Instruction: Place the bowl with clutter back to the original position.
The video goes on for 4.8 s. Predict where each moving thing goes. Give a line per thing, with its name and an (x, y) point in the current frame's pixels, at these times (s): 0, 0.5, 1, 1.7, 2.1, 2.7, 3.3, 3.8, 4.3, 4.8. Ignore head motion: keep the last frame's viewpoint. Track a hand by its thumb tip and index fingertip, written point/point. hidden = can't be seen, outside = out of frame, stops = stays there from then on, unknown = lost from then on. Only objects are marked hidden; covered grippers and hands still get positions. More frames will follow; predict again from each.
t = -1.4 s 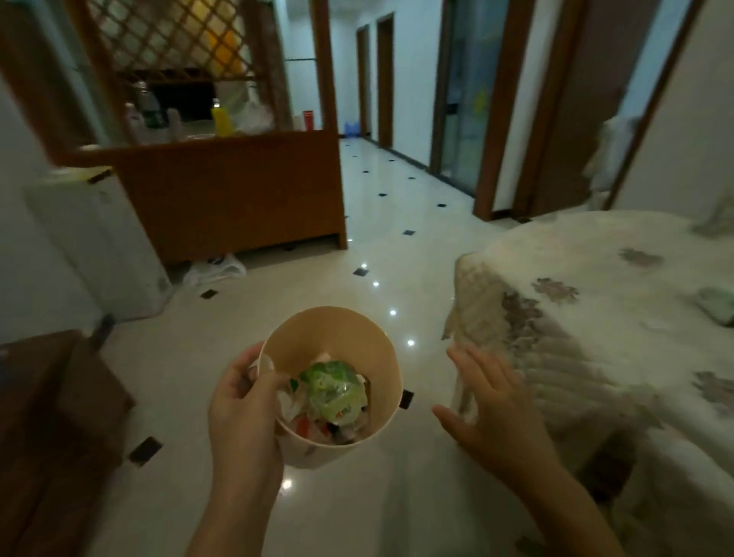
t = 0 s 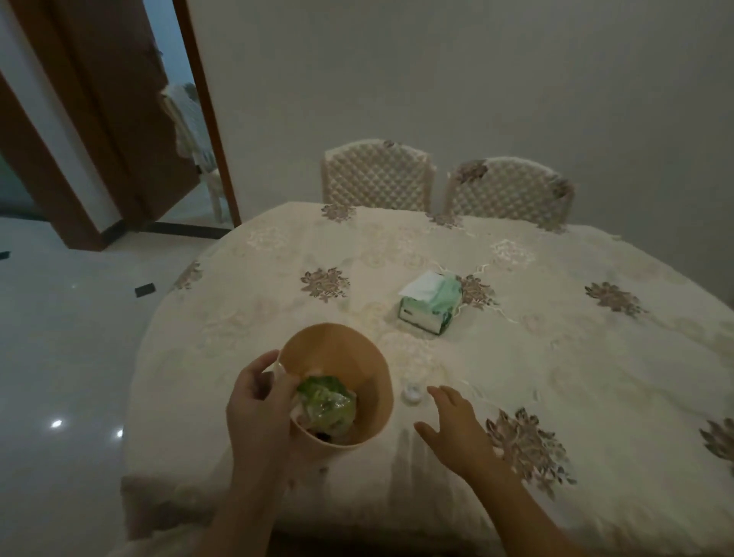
small white bottle cap: (412, 393) (382, 390) (339, 386) outside hidden hidden hidden hidden hidden hidden
left hand: (293, 372)/(284, 349) (287, 376)/(279, 355) (274, 376)/(263, 356) unknown
right hand: (413, 418)/(428, 379) (416, 407)/(406, 386) (328, 389)/(311, 360) unknown

